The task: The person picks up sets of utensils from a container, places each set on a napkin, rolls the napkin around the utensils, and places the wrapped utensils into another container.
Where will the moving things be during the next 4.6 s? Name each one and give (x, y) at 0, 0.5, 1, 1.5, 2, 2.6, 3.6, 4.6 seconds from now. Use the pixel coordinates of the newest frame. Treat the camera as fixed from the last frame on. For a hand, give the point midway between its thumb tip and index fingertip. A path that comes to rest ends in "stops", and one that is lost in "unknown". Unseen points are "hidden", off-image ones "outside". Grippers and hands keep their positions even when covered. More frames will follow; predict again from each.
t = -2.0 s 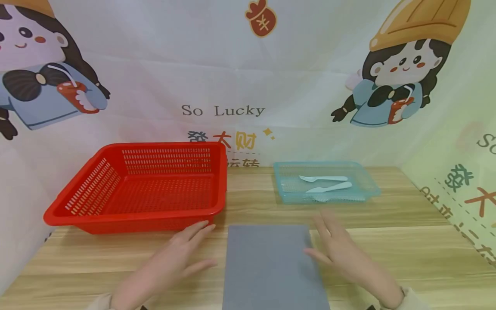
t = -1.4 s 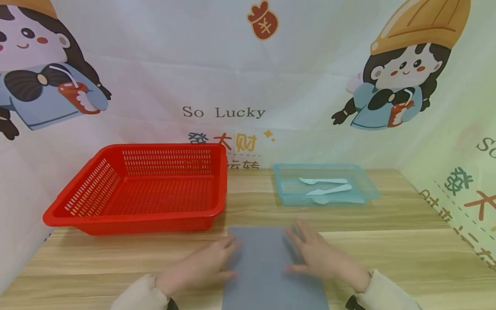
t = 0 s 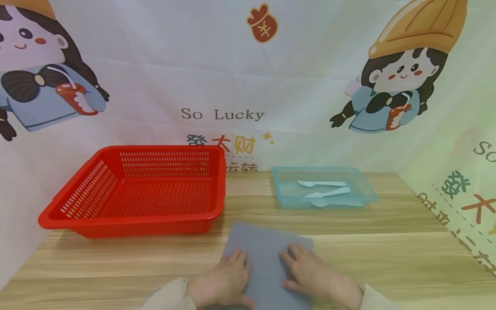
left hand: (248, 276) (251, 276) (246, 268) (245, 266) (245, 270) (244, 264) (293, 191) (298, 196)
right hand: (273, 260) (272, 261) (272, 261) (272, 258) (274, 259) (276, 252) (308, 192) (319, 192)

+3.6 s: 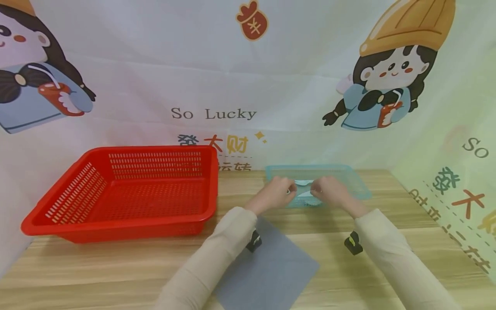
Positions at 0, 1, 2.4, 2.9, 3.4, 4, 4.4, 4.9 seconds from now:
pale blue plastic spoon: (316, 202) (323, 199) (307, 167) (285, 199) (264, 224) (246, 226) (241, 227) (240, 232)
left hand: (286, 190) (292, 195) (284, 169) (279, 195) (259, 221) (245, 219) (239, 219) (239, 224)
right hand: (301, 191) (313, 190) (292, 167) (274, 194) (254, 213) (242, 212) (241, 220) (241, 226)

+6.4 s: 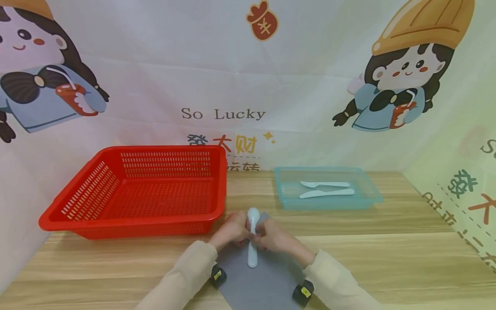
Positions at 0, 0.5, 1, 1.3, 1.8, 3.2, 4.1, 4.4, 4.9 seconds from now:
pale blue plastic spoon: (253, 238) (253, 237) (253, 237) (253, 236) (253, 235) (253, 212) stops
left hand: (245, 231) (245, 230) (247, 228) (248, 229) (248, 228) (288, 186) (296, 194) stops
right hand: (248, 235) (247, 235) (246, 235) (247, 237) (248, 237) (303, 183) (310, 191) stops

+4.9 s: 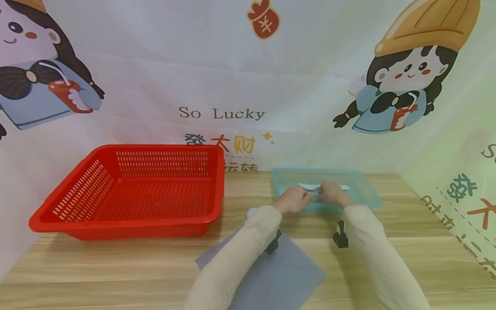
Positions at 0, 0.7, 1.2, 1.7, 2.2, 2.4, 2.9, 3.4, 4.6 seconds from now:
pale blue plastic spoon: (251, 213) (251, 213) (251, 213) (251, 213) (251, 213) (251, 213) (251, 213) (250, 238) (251, 238)
pale blue plastic knife: (319, 197) (312, 175) (299, 169) (284, 202) (269, 222) (267, 229) (263, 236) (264, 241) (258, 238)
left hand: (298, 197) (294, 183) (290, 184) (278, 209) (262, 225) (260, 230) (254, 233) (246, 233) (247, 237)
right hand: (312, 194) (294, 174) (282, 165) (270, 186) (260, 219) (259, 225) (256, 230) (256, 233) (253, 230)

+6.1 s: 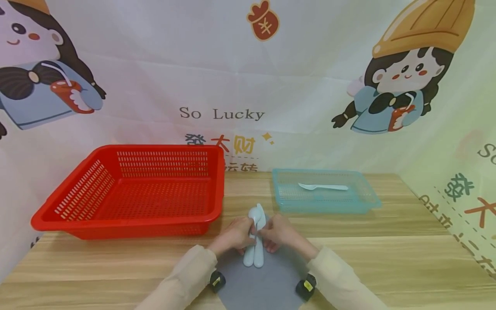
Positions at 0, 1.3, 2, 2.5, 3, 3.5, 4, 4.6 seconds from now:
pale blue plastic fork: (323, 187) (323, 187) (323, 187) (323, 187) (323, 191) (319, 192) (304, 176) (291, 194)
left hand: (248, 233) (281, 193) (289, 190) (292, 192) (292, 196) (292, 191) (288, 181) (286, 189)
right hand: (253, 230) (280, 194) (298, 182) (304, 182) (306, 189) (298, 187) (287, 172) (276, 181)

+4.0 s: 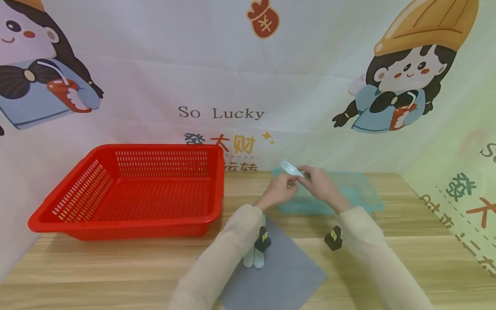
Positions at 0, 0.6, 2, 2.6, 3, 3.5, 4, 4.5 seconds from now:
pale blue plastic spoon: (249, 257) (249, 257) (249, 257) (249, 257) (249, 257) (249, 257) (253, 239) (252, 237)
pale blue plastic fork: (305, 177) (292, 195) (270, 229) (268, 236) stops
left hand: (288, 181) (286, 189) (263, 222) (251, 233) (251, 240) stops
right hand: (287, 172) (276, 180) (263, 221) (261, 227) (260, 228) (262, 229) (261, 231) (265, 236)

